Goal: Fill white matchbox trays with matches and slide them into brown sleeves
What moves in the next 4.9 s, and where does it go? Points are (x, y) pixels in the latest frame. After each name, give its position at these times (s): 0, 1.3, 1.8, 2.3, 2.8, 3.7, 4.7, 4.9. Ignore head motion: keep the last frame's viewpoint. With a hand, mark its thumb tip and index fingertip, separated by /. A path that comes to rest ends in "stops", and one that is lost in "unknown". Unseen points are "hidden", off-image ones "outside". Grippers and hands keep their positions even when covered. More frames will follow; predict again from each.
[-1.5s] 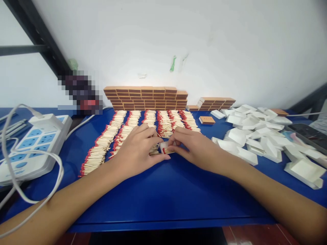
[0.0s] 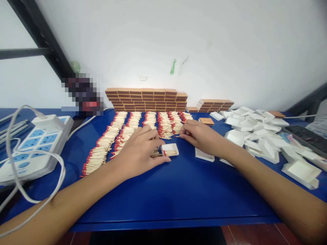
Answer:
right hand: (181, 135)/(183, 137) (182, 135)/(185, 139) (173, 146)/(174, 150) (170, 139)/(172, 141) (170, 138)/(173, 141) (176, 137)/(178, 141) (174, 138)/(176, 140) (177, 136)/(179, 139)

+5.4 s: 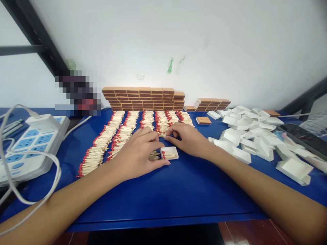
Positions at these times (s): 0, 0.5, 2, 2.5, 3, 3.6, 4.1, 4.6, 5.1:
right hand: (167, 137)/(170, 139) (175, 135)/(182, 139) (173, 135)/(170, 135) (173, 134)/(173, 137) (177, 140)/(179, 142) (181, 143)/(184, 145) (177, 141)/(182, 145) (175, 139)/(177, 140) (174, 139)/(174, 140)

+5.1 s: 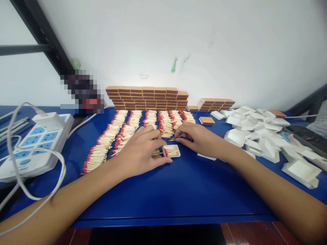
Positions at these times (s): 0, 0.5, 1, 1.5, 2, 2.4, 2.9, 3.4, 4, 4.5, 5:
right hand: (177, 138)/(177, 140) (178, 137)/(180, 141) (179, 139)/(183, 143) (178, 141)/(181, 144) (177, 140)/(179, 143) (179, 139)/(180, 140) (178, 136)/(180, 139) (187, 132)/(186, 134) (174, 137)/(174, 140) (174, 135)/(175, 137) (177, 140)/(181, 143)

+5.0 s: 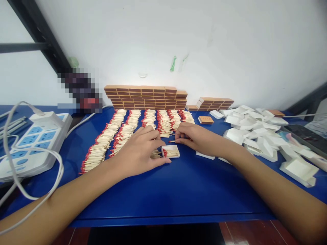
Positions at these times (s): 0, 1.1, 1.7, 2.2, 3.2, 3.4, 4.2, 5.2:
white matchbox tray: (171, 152) (167, 139) (162, 131) (162, 130) (160, 132) (161, 135) (165, 135) (160, 131)
left hand: (171, 161)/(164, 151) (167, 147)/(163, 137) (163, 134)/(156, 129) (164, 132)/(154, 129) (163, 136)/(154, 130) (165, 141)/(157, 132) (169, 144)/(163, 137) (161, 136)/(154, 133)
right hand: (176, 140)/(180, 142) (171, 134)/(169, 141) (167, 140)/(165, 144) (168, 146)/(173, 145) (182, 134)/(185, 139) (183, 130)/(189, 136) (174, 133)/(174, 136) (180, 139)/(184, 143)

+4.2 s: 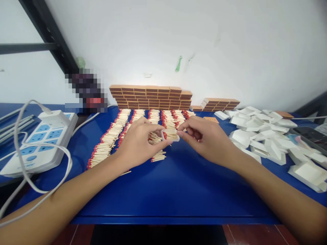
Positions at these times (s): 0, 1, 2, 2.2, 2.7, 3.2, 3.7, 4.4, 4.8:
white matchbox tray: (170, 135) (165, 131) (165, 131) (165, 132) (173, 141) (169, 135) (165, 128) stops
left hand: (174, 144)/(168, 137) (166, 136)/(158, 133) (167, 136)/(158, 134) (166, 137)/(158, 135) (174, 148)/(171, 139) (171, 141)/(164, 134) (165, 132)/(158, 130) stops
right hand: (179, 134)/(179, 136) (184, 139)/(188, 144) (180, 144)/(184, 148) (183, 141)/(187, 145) (178, 139)/(180, 140) (180, 131)/(183, 134) (174, 142)/(177, 146) (179, 140)/(181, 145) (174, 145)/(177, 148)

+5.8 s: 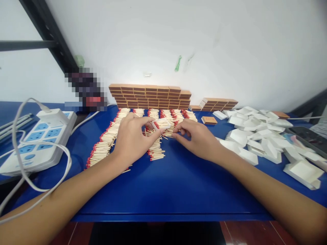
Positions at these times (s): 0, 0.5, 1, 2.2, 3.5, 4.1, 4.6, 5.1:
white matchbox tray: (161, 125) (162, 124) (162, 126) (163, 125) (164, 126) (162, 129) (167, 135) (162, 126)
left hand: (164, 129)/(156, 131) (164, 128)/(157, 129) (164, 130)/(157, 128) (164, 130)/(158, 129) (164, 131)/(158, 128) (163, 135)/(155, 135) (169, 141)/(164, 134) (163, 131)/(156, 131)
right hand: (174, 134)/(175, 135) (172, 139)/(174, 141) (175, 138)/(177, 141) (171, 137)/(172, 139) (172, 137)/(172, 139) (180, 129)/(182, 131) (172, 135)/(174, 137) (171, 136)/(171, 138)

